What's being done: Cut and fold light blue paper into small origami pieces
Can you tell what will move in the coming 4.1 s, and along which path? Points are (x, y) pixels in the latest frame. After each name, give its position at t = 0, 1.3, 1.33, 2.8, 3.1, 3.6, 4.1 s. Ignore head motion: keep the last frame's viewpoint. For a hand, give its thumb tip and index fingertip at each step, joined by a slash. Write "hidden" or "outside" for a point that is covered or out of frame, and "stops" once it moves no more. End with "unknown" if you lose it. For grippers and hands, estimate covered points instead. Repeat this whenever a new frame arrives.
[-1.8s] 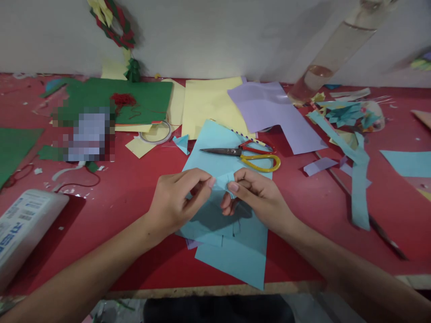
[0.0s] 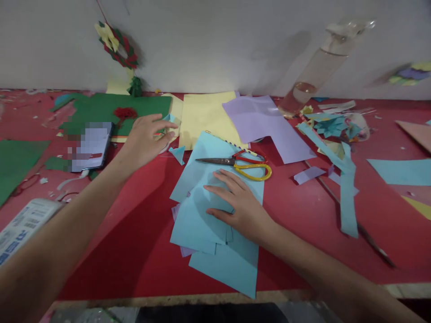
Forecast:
small folded light blue origami piece: (168, 120) (164, 167) stops
light blue paper square: (203, 192) (204, 188) (203, 189) (210, 196) (203, 201) (207, 194) (213, 193)
left hand: (175, 133)/(176, 128) (199, 188)/(204, 175) (201, 191)/(206, 176) (206, 181)/(204, 182) (203, 186)/(205, 183) (208, 190)/(205, 182) (211, 183)/(219, 179)
right hand: (207, 210)/(204, 189) (203, 209)/(207, 177) (204, 208)/(207, 176) (231, 199)/(212, 188) (231, 207)/(207, 199) (221, 199)/(223, 204) (222, 189)/(232, 186)

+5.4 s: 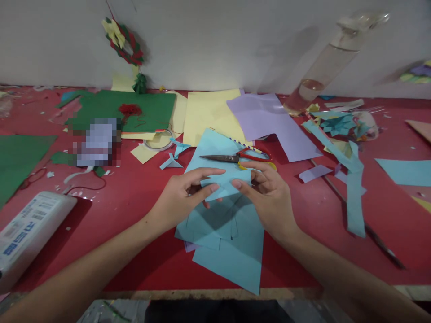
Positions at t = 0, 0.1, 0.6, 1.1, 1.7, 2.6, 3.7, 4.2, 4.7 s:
light blue paper square: (226, 184) (225, 184) (226, 183) (228, 181) (227, 181) (227, 185) (235, 204) (225, 186) (229, 173)
left hand: (220, 187)/(225, 172) (221, 187)/(225, 173) (218, 184)/(225, 170) (221, 186)/(223, 170) (220, 184)/(222, 170) (220, 186)/(221, 170) (218, 207)/(240, 214) (214, 185)/(219, 173) (218, 191)/(229, 175)
right hand: (233, 181)/(239, 164) (233, 181)/(239, 165) (234, 180)/(241, 171) (236, 179)/(244, 171) (235, 179)/(242, 168) (232, 184)/(240, 173) (238, 206)/(248, 209) (240, 185)/(247, 188) (245, 172)/(255, 181)

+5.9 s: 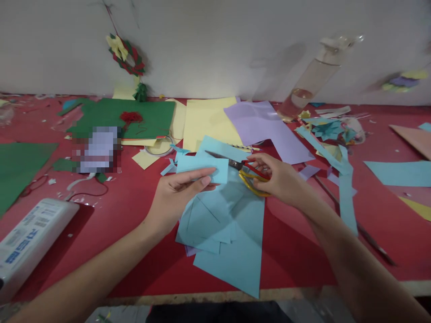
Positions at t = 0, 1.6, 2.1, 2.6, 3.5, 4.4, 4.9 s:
light blue paper square: (203, 169) (199, 169) (200, 168) (201, 168) (217, 185) (221, 188) (228, 185)
scissors with red and yellow handles: (241, 168) hidden (243, 191) (244, 191) (249, 153) stops
left hand: (211, 178)/(212, 170) (208, 184)/(217, 162) (210, 186)/(221, 165) (210, 189)/(221, 165) (214, 195)/(232, 190) (217, 188)/(218, 165) (221, 194)/(218, 161)

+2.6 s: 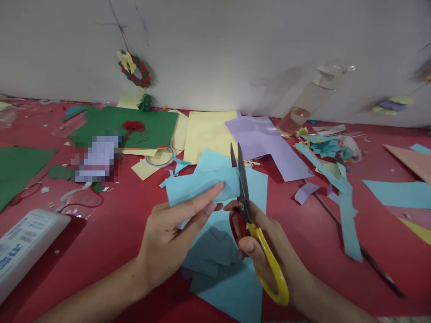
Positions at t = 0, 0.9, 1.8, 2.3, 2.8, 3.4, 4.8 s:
light blue paper square: (203, 187) (218, 203) (222, 206) (229, 203) (227, 205) (227, 209) (228, 209)
scissors with red and yellow handles: (246, 212) (250, 168) stops
left hand: (211, 208)/(224, 185) (215, 213)/(233, 209) (218, 206)/(220, 181) (222, 213)/(220, 177) (216, 203)/(219, 184) (221, 207)/(220, 193) (220, 206)/(218, 197)
right hand: (233, 240)/(225, 212) (255, 176)/(254, 168) (232, 208)/(226, 196) (237, 198)/(231, 189) (236, 202)/(228, 195) (221, 225)/(221, 196) (223, 218)/(225, 197)

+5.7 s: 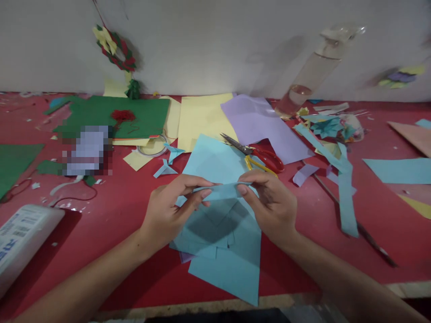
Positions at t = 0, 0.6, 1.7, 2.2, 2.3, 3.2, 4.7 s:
light blue paper square: (222, 190) (222, 192) (216, 187) (219, 181) (219, 182) (218, 187) (215, 188)
left hand: (208, 191)/(210, 188) (209, 191)/(215, 187) (212, 188)/(210, 161) (208, 175)/(206, 180) (210, 178)/(204, 201) (217, 188)/(212, 218) (229, 205)/(223, 226)
right hand: (239, 186)/(239, 183) (235, 188)/(233, 183) (224, 192)/(229, 201) (226, 187)/(232, 197) (225, 189)/(230, 198) stops

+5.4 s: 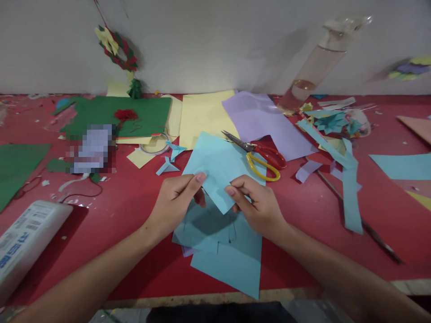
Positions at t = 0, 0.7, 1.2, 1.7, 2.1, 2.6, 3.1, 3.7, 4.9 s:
light blue paper square: (222, 183) (218, 182) (218, 187) (218, 189) (218, 191) (215, 192) (218, 202) (215, 207) (212, 191)
left hand: (204, 173)/(203, 205) (204, 168)/(212, 203) (213, 185)/(222, 181) (215, 185)/(223, 178) (213, 184)/(222, 178) (225, 199)/(227, 176) (231, 215)/(235, 190) (225, 214)/(232, 203) (215, 184)/(212, 189)
right hand: (226, 187)/(232, 197) (230, 184)/(227, 187) (235, 181)/(230, 168) (233, 177)/(229, 172) (229, 185)/(225, 177) (224, 192)/(224, 184) (224, 199)/(217, 194) (220, 207)/(212, 193) (226, 189)/(226, 168)

